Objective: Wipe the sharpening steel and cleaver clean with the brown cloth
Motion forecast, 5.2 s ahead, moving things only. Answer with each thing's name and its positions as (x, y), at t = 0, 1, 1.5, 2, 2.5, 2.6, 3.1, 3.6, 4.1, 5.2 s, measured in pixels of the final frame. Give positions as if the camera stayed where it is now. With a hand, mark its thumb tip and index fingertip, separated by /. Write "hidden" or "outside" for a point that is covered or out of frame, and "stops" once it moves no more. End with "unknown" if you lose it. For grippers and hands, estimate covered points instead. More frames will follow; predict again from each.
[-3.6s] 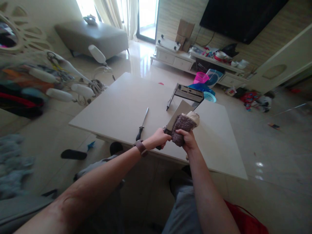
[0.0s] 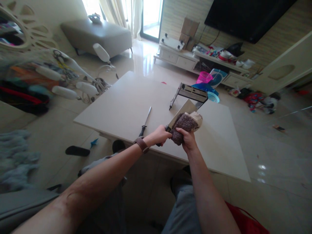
left hand: (169, 137)/(168, 138) (169, 138)/(167, 139) (169, 138)/(168, 139) (170, 138)/(168, 139) (170, 138)/(168, 139) (170, 138)/(169, 138) (168, 137)/(166, 137) (171, 139)/(169, 138) (164, 136)/(161, 135) (165, 136)/(163, 135)

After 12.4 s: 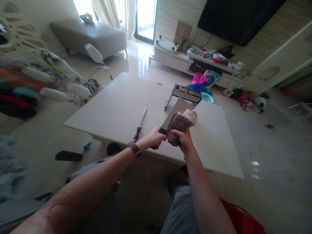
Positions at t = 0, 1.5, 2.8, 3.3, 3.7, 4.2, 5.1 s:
steel cleaver with black handle: (172, 116) (170, 131) (174, 132) (173, 129) (174, 128) (172, 116) (172, 115)
brown and cream cloth: (181, 125) (195, 125) (206, 129) (196, 125) (194, 124) (181, 125) (179, 126)
left hand: (165, 139)/(163, 140) (154, 146)/(150, 145) (158, 144)/(153, 142) (160, 144)/(157, 142) (161, 143)/(159, 143) (164, 139)/(161, 140) (163, 140)/(162, 138)
right hand: (170, 130)/(175, 122) (187, 126)/(190, 123) (199, 125)/(203, 124) (187, 125)/(188, 122) (185, 125)/(187, 121) (172, 127)/(176, 123) (170, 129)/(173, 124)

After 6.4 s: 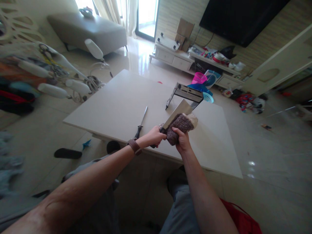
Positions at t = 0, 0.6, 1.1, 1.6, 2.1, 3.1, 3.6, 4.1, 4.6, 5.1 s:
brown and cream cloth: (181, 126) (181, 126) (183, 126) (191, 125) (191, 123) (184, 127) (181, 125) stops
left hand: (165, 139)/(163, 138) (165, 139)/(163, 138) (165, 137)/(160, 136) (160, 124)/(159, 129) (170, 128)/(167, 129) (171, 145)/(166, 146) (167, 141)/(166, 142) (168, 143)/(165, 144) (169, 143)/(166, 144) (163, 137)/(161, 138)
right hand: (172, 128)/(175, 124) (172, 128)/(174, 124) (174, 129)/(177, 124) (186, 124)/(189, 120) (187, 123)/(186, 120) (177, 127)/(179, 125) (174, 125)/(176, 123) (176, 127)/(177, 126) (175, 126)/(177, 125) (172, 129)/(175, 126)

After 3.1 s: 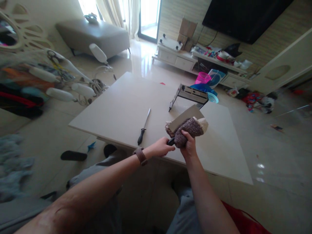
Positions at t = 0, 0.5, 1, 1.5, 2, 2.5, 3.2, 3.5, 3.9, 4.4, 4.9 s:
left hand: (175, 149)/(171, 150) (171, 145)/(170, 146) (172, 147)/(169, 148) (173, 146)/(170, 148) (167, 141)/(164, 142) (172, 146)/(172, 148) (173, 145)/(173, 147) (169, 143)/(168, 143) (176, 146)/(174, 148) (176, 147)/(173, 148) (168, 142)/(164, 142)
right hand: (182, 131)/(184, 128) (178, 128)/(180, 126) (180, 130)/(182, 128) (180, 129)/(181, 128) (176, 132)/(179, 128) (175, 131)/(178, 127) (175, 131)/(179, 127) (176, 133)/(180, 129) stops

